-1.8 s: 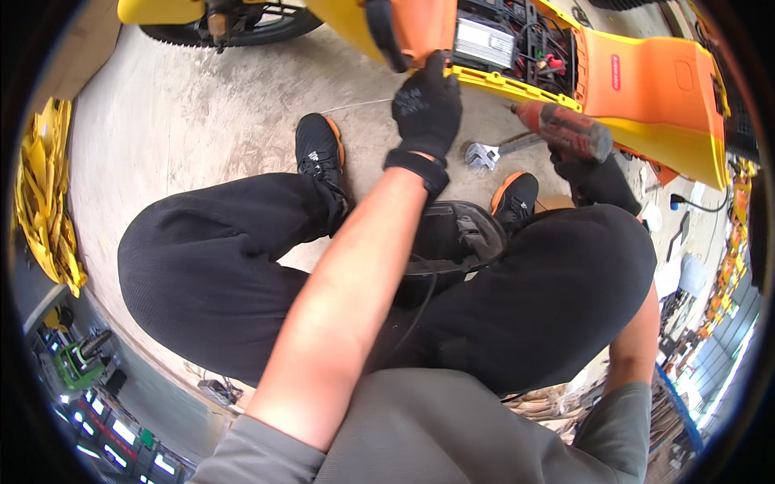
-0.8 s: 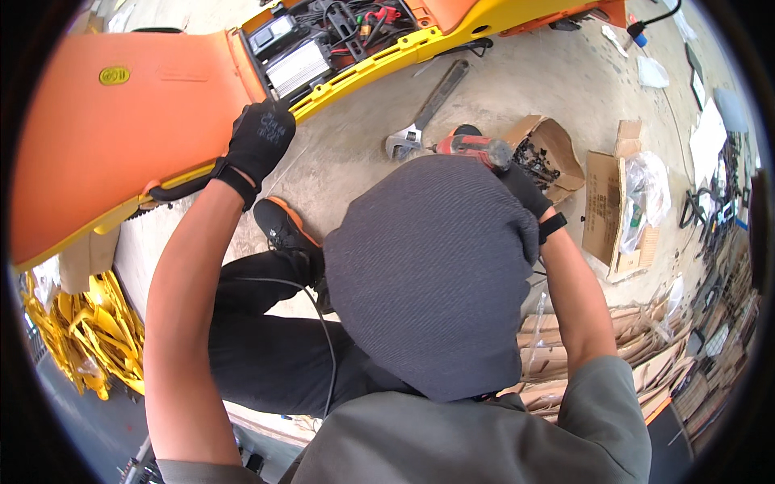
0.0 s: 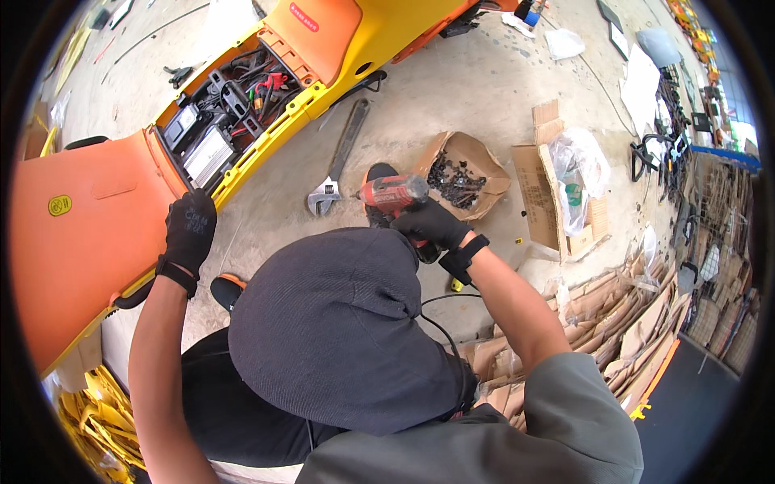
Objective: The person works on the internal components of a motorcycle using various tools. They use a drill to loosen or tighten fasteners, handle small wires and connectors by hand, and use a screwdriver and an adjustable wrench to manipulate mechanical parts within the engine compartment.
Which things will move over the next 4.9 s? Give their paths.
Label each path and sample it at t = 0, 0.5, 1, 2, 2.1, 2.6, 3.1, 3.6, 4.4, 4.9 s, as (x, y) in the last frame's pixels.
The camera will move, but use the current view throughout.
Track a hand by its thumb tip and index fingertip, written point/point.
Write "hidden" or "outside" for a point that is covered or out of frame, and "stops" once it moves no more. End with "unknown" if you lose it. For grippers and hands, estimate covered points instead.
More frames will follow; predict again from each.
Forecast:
red cordless drill: (395, 196) (407, 197) (415, 200) (444, 269) (440, 270) hidden hidden hidden hidden hidden
left hand: (200, 208)/(199, 208) (206, 215)/(208, 206) (285, 224)/(287, 216) (295, 248)/(297, 243) (296, 249)/(298, 244) (320, 248)/(322, 241) (348, 240)/(343, 240) (313, 216)/(315, 213) (237, 214)/(241, 201) (236, 213)/(241, 205)
right hand: (397, 225)/(395, 218) (403, 229)/(401, 218) (409, 230)/(406, 216) (445, 293)/(462, 273) (443, 290)/(455, 275) (442, 224)/(442, 212) (464, 215)/(465, 205) (363, 138)/(360, 132) (245, 196)/(248, 198) (244, 200)/(251, 205)

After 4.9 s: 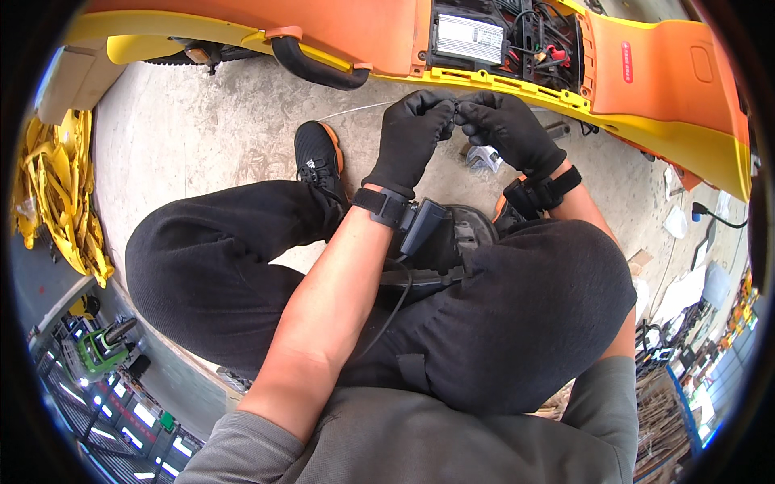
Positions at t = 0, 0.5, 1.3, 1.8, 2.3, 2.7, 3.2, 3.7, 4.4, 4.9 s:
small black fastener clip: (455, 108) (448, 107) (431, 89) (426, 82) stops
left hand: (451, 106)/(454, 101) (444, 105)/(445, 108) (423, 89)/(427, 94) (414, 88)/(409, 87) (419, 87)/(422, 87) (415, 87)/(432, 87) (406, 93)/(405, 76) (390, 95)/(395, 85) (391, 98)/(400, 82) (412, 89)/(390, 64)
right hand: (465, 104)/(460, 111) (458, 104)/(454, 111) (441, 99)/(443, 87) (437, 87)/(442, 82) (431, 88)/(438, 78) (437, 88)/(437, 72) (428, 84)/(436, 55) (425, 89)/(434, 65) stops

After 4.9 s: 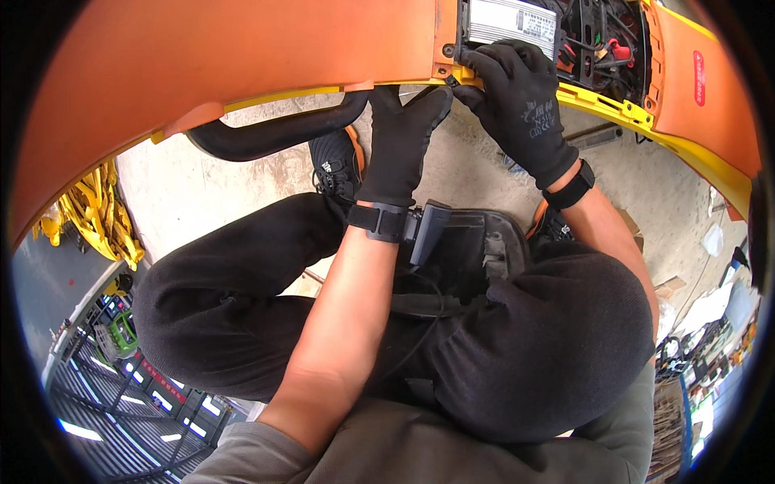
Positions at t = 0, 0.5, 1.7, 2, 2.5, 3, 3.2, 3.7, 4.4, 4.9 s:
small black fastener clip: (451, 81) (444, 79) (440, 78) (467, 92) (462, 92) (460, 83) stops
left hand: (438, 88)/(410, 54) (429, 88)/(409, 57) (437, 92)/(443, 90) (448, 96)/(452, 93) (447, 111)/(458, 95) (421, 87)/(421, 82) (443, 91)/(432, 73) (440, 85)/(422, 67) (445, 81)/(419, 57) (447, 91)/(460, 95)
right hand: (461, 86)/(471, 57) (458, 82)/(471, 58) (460, 81)/(453, 66) (487, 97)/(488, 85) (472, 113)/(477, 93) (471, 93)/(476, 82) (471, 94)/(471, 86) (473, 92)/(475, 81) stops

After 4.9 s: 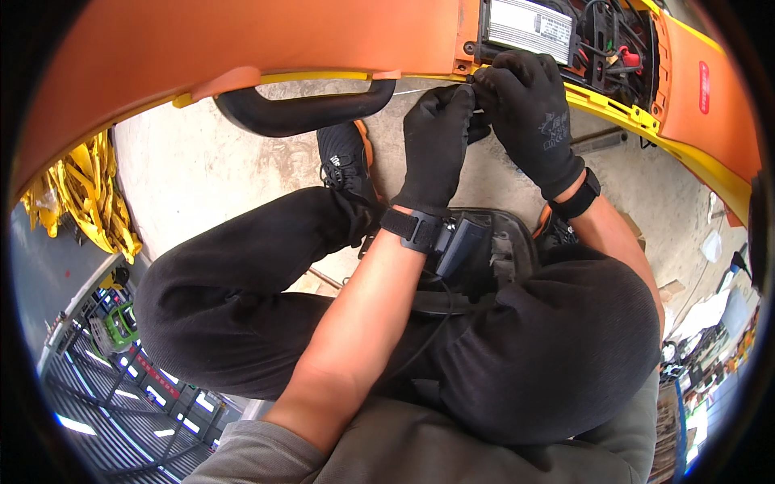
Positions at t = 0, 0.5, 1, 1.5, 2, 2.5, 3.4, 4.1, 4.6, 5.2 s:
right hand: (487, 89)/(490, 77) (487, 86)/(496, 59) (488, 84)/(489, 55) (487, 88)/(490, 58) (489, 99)/(479, 71) (493, 82)/(494, 70) (495, 97)/(501, 79) (487, 96)/(495, 82) (487, 91)/(490, 72) (478, 88)/(484, 53)

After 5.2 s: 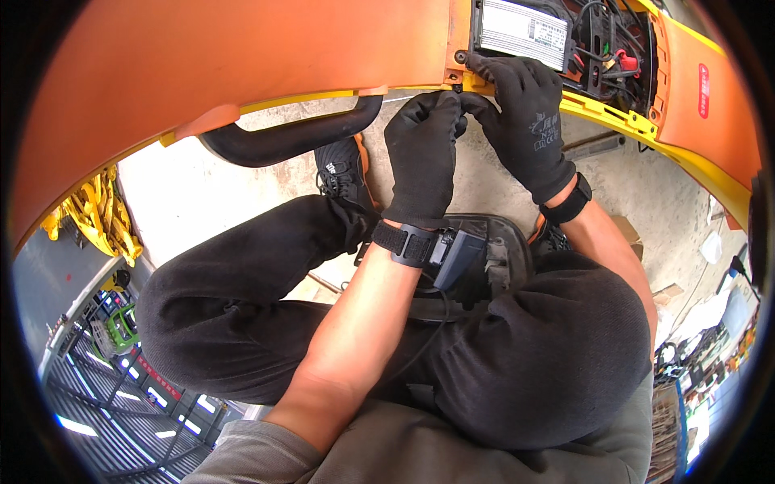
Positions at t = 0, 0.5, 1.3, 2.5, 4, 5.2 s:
left hand: (450, 100)/(462, 100) (447, 98)/(463, 99) (443, 92)/(462, 95) (454, 97)/(404, 71) (453, 93)/(452, 97) (444, 84)/(462, 94)
right hand: (469, 95)/(475, 60) (475, 95)/(479, 65) (466, 91)/(479, 69) (478, 127)/(466, 92) (473, 127)/(463, 88) (471, 119)/(469, 75)

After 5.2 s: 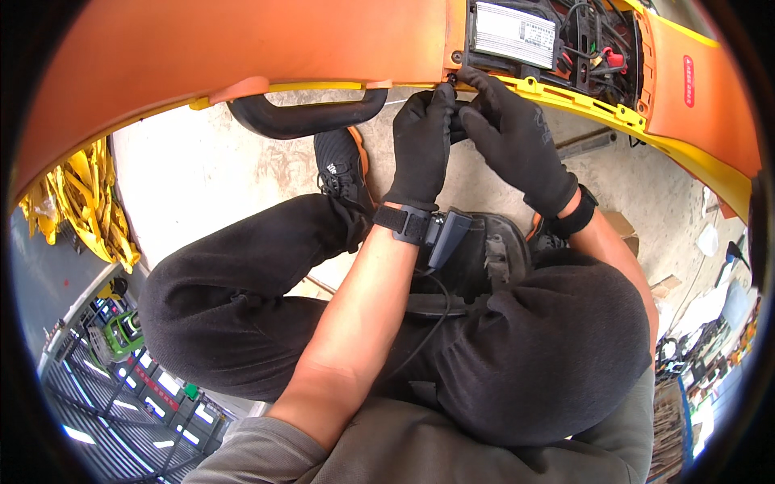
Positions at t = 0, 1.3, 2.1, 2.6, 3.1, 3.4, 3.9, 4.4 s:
yellow-and-black screwdriver: hidden (540, 298) (528, 288) (551, 320) (560, 127) (524, 89) (509, 84) (512, 84)
left hand: (441, 84)/(458, 94) (425, 72)/(460, 86) (425, 76)/(449, 96) (413, 85)/(430, 97) (408, 85)/(428, 86) (438, 83)/(461, 78) (436, 83)/(459, 77) (422, 84)/(437, 70)
right hand: (467, 116)/(465, 76) (541, 301)/(543, 301) (517, 291)/(521, 292) (546, 319)/(544, 315) (568, 148)/(568, 126) (536, 105)/(536, 97) (521, 94)/(524, 92) (524, 96)/(527, 92)

